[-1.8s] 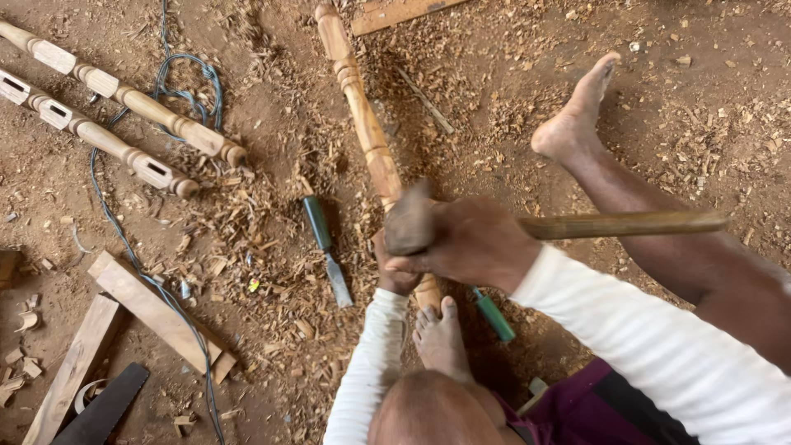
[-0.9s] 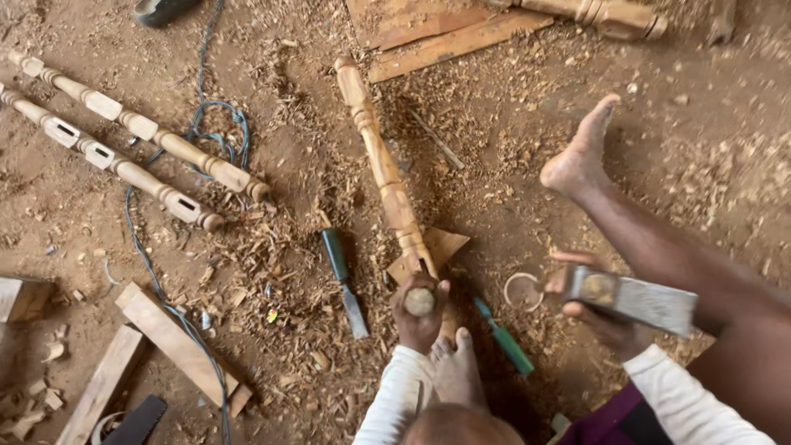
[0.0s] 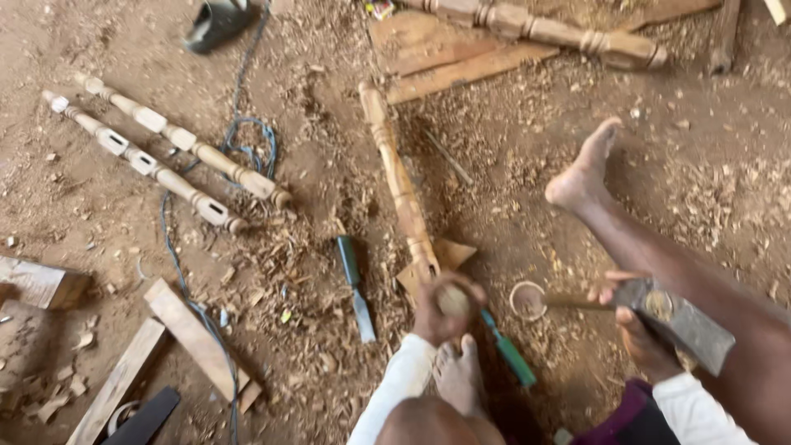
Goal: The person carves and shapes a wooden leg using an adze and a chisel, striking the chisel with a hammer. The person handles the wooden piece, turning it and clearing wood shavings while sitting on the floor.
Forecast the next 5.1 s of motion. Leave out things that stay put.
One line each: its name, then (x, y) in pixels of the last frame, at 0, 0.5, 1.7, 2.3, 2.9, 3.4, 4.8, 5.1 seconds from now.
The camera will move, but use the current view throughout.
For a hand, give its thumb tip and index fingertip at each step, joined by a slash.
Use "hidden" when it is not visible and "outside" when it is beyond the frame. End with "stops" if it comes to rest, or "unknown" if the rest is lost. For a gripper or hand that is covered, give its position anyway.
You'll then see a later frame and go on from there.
adze with wooden handle: (649, 311) (658, 312) (468, 272) (511, 289) (533, 292) (642, 324) (648, 325) (668, 356)
bright green-handled chisel: (452, 300) (395, 281) hidden hidden (413, 244) (380, 287) (413, 223) (417, 226)
left hand: (472, 292)/(465, 277) (428, 269)/(415, 272) (442, 273)/(433, 274) (461, 278)/(445, 263) (439, 246)/(433, 242) (406, 264)/(400, 269) (426, 218)/(419, 213) (419, 196)/(405, 188)
right hand: (615, 310)/(609, 275) (642, 322)/(625, 294) (400, 313)/(400, 289) (406, 318)/(422, 276) (471, 320)/(473, 264) (588, 329)/(580, 289) (606, 326)/(597, 288) (613, 347)/(607, 302)

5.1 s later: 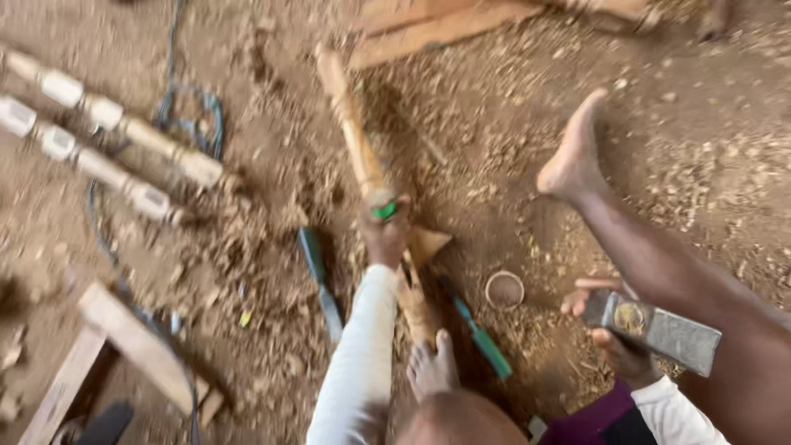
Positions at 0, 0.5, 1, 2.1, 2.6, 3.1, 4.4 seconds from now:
adze with wooden handle: (640, 325) (627, 301) (632, 288) (616, 295) (472, 281) (587, 263) (613, 273)
bright green-handled chisel: (386, 213) (370, 201) (343, 220) (359, 264) (385, 290) (409, 316) (389, 274)
left hand: (387, 181)/(369, 172) (385, 175)/(377, 176) (367, 212)/(361, 206) (382, 244)/(377, 251) (413, 264)/(403, 264) (424, 295)/(418, 296) (412, 259)/(404, 264)
right hand: (592, 322)/(581, 277) (594, 309)/(576, 270) (602, 299)/(579, 263) (590, 306)/(574, 265) (400, 319)/(403, 265) (521, 272)/(521, 231) (583, 287)/(573, 251)

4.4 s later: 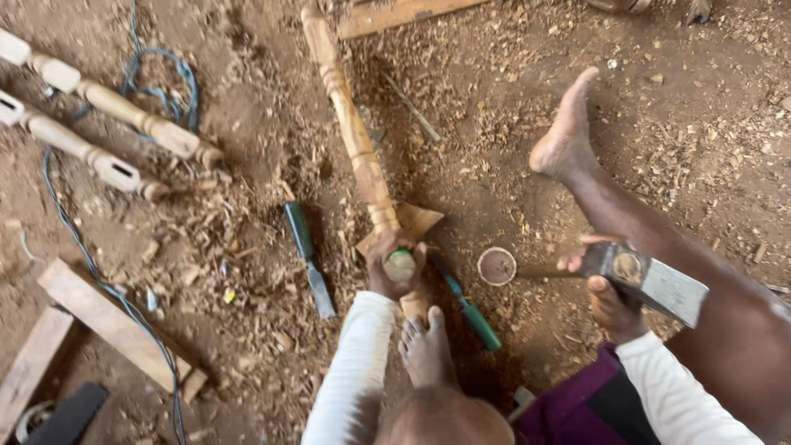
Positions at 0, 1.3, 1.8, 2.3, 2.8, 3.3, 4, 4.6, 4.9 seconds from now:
adze with wooden handle: (628, 272) (623, 293) (608, 306) (619, 309) (649, 281) (643, 264) (609, 261) (612, 267) (618, 270)
bright green-handled chisel: (399, 262) (388, 194) (382, 194) (387, 219) (327, 229) (347, 259) stops
dark green-handled wide chisel: (309, 260) (309, 260) (309, 260) (309, 260) (309, 260) (323, 262) (309, 263) (335, 269) (345, 272)
left hand: (424, 247)/(416, 252) (409, 197)/(403, 196) (402, 172)/(392, 167) (368, 203)/(389, 210) (324, 216)/(340, 226) (320, 248)/(309, 248) (319, 249)/(298, 241) (381, 246)/(368, 249) (390, 250)/(377, 253)
right hand: (596, 284)/(587, 248) (586, 301)/(579, 263) (563, 317)/(561, 273) (577, 319)/(574, 276) (628, 289)/(611, 257) (647, 278)/(627, 253) (647, 265)/(628, 247) (621, 276)/(609, 252) (613, 280)/(609, 257)

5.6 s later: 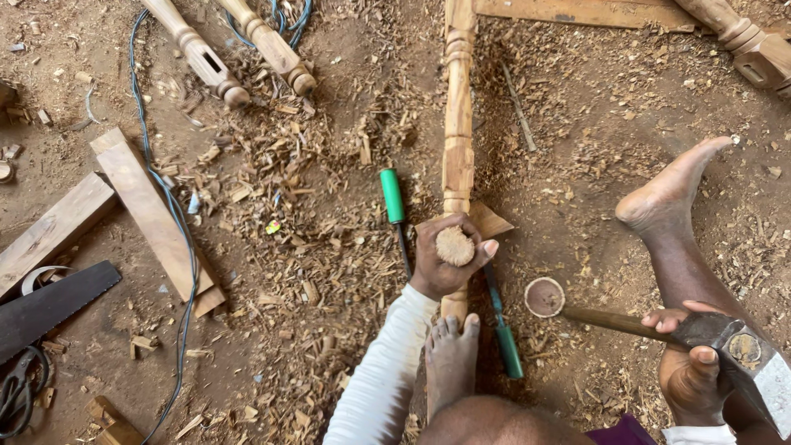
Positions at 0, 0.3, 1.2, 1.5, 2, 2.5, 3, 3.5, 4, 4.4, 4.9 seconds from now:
adze with wooden handle: (711, 340) (710, 342) (568, 248) (576, 257) (587, 276) (599, 301) (615, 302) (673, 297) (668, 299) (667, 303) (642, 305)
dark green-handled wide chisel: (455, 248) (457, 249) hidden hidden hidden hidden (478, 267) (458, 225) (454, 234) (454, 235) (475, 240)
left hand: (494, 243)/(475, 212) (495, 243)/(478, 214) (488, 255)/(482, 225) (483, 250)/(483, 227) (440, 228)/(473, 231) (446, 245)/(466, 241) (497, 265)/(485, 247) (487, 204)/(467, 215) (490, 215)/(470, 225) (488, 215)/(468, 227) (505, 227)/(486, 231)
right hand: (699, 347)/(691, 318) (695, 349)/(686, 319) (482, 279)/(502, 250) (481, 279)/(482, 238) (480, 297)/(473, 248) (493, 311)/(496, 263) (528, 322)/(549, 242) (632, 298)/(619, 250) (632, 299)/(621, 253) (626, 303)/(615, 257) (567, 301)/(586, 239)

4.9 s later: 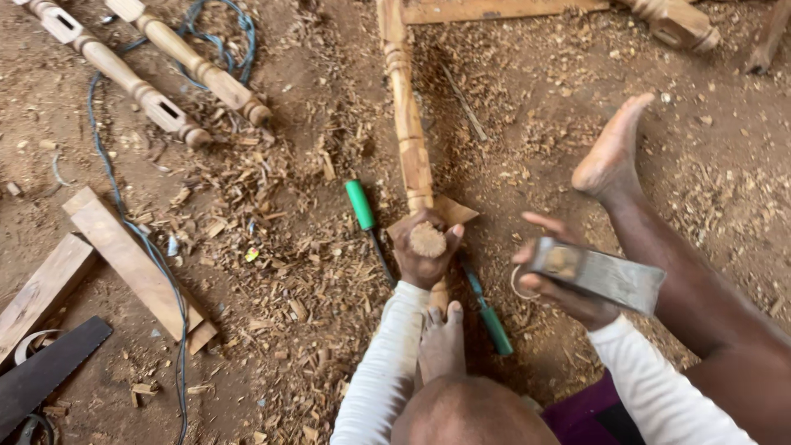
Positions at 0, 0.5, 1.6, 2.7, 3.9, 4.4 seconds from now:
adze with wooden handle: (591, 273) (531, 230) (536, 235) (637, 262) (634, 273) (635, 274)
dark green-handled wide chisel: (426, 241) hidden hidden (442, 195) (471, 204) (473, 204)
left hand: (461, 223)/(445, 230) (446, 235)/(436, 236) (443, 228)/(438, 218) (455, 200)/(438, 173) (506, 209)/(494, 189) (506, 209)/(495, 194)
right hand: (525, 282)/(534, 221) (443, 260)/(449, 207) (425, 260)/(429, 187) (587, 258)/(584, 225) (586, 269)/(583, 237) (586, 270)/(584, 237)

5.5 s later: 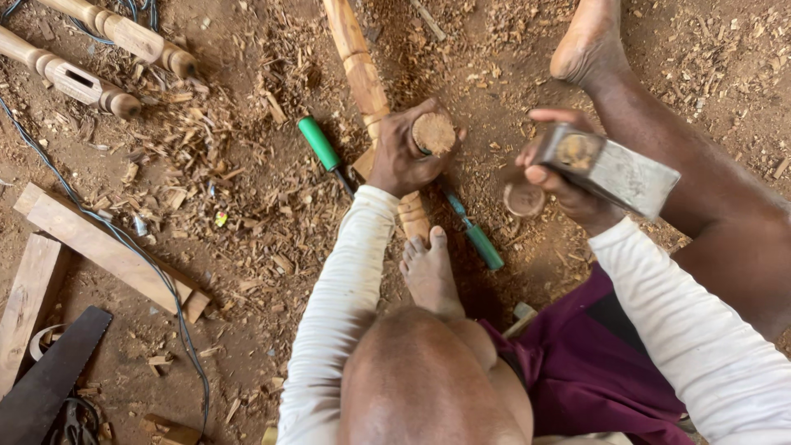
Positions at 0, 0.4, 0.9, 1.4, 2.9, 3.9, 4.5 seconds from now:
adze with wooden handle: (602, 169) (500, 132) (492, 140) (510, 151) (608, 184) (506, 179) (494, 158)
left hand: (462, 138)/(450, 110) (429, 146)/(410, 106) (424, 157)/(393, 115) (423, 164)/(419, 111) (453, 142)/(440, 107) (425, 161)/(420, 122) (418, 168)/(398, 119)
right hand: (534, 169)/(538, 121) (405, 175)/(407, 73) (393, 169)/(384, 69) (402, 177)/(418, 85) (547, 185)/(554, 141) (411, 176)/(421, 84) (403, 174)/(409, 83)

